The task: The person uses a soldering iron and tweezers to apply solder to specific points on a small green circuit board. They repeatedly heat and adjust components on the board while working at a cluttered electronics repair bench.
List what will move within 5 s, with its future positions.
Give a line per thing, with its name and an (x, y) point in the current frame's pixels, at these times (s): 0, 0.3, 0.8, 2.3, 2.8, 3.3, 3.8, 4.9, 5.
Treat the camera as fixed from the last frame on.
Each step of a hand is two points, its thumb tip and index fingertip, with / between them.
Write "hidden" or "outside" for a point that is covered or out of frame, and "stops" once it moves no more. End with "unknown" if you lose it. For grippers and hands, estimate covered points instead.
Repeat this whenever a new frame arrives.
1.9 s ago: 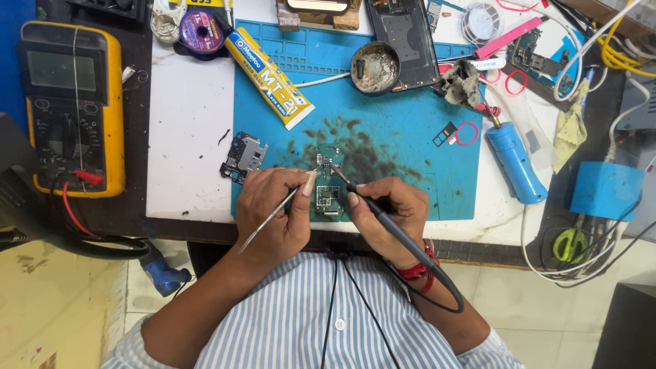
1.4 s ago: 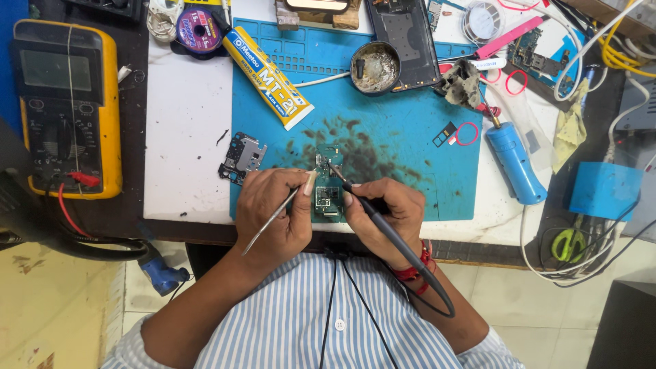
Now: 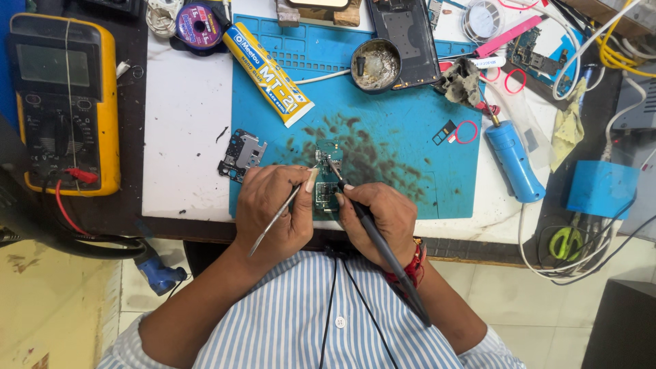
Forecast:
left hand: (310, 181)/(309, 179) (310, 181)/(310, 179) (309, 182)/(309, 180) (311, 181)/(310, 179) (310, 182)/(309, 180) (311, 181)/(310, 180) (312, 181)/(311, 180) (309, 178)/(312, 162) (310, 178)/(313, 162)

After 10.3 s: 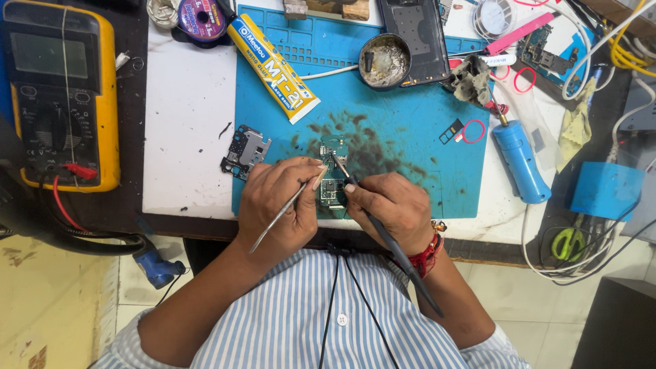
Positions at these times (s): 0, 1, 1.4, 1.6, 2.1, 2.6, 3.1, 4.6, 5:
grey soldering iron: (376, 223) (389, 206) (371, 193) (364, 185) (379, 187) (417, 207) (393, 218) stops
metal tweezers: (287, 206) (286, 207) (259, 207) (252, 210) (255, 213) (285, 204) (300, 204) stops
small green circuit board: (333, 176) (333, 176) (336, 177) (339, 176) (336, 159) (329, 154) stops
left hand: (315, 176)/(319, 170) (314, 175)/(317, 171) (293, 177)/(298, 167) (284, 182)/(292, 171) (293, 185)/(298, 179) (322, 182)/(321, 175) (330, 181)/(331, 172) (329, 180)/(325, 175) (329, 181)/(326, 177)
right hand: (350, 199)/(350, 188) (363, 176)/(370, 167) (349, 176)/(348, 145) (338, 170)/(344, 135) (354, 166)/(376, 138) (393, 171)/(394, 145) (369, 191)/(380, 185) stops

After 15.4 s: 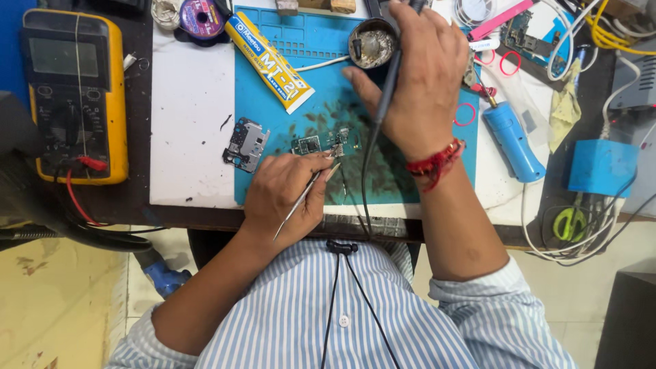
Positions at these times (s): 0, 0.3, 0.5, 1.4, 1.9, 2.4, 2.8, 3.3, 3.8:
grey soldering iron: (392, 76) (411, 100) (423, 103) (441, 111) (399, 200) (391, 200) stops
metal tweezers: (304, 195) (297, 195) (280, 161) (299, 71) (300, 173) (298, 172) (291, 176) (294, 180) (296, 180)
left hand: (327, 173)/(326, 165) (329, 171)/(327, 159) (325, 134)/(327, 122) (351, 64)/(353, 58) (333, 149)/(335, 138) (329, 150)/(331, 139) (324, 158)/(326, 149) stops
right hand: (356, 75)/(401, 15) (373, 92)/(421, 46) (394, 82)/(425, 46) (418, 96)/(446, 57) (378, 175)/(388, 167) (366, 175)/(376, 170) stops

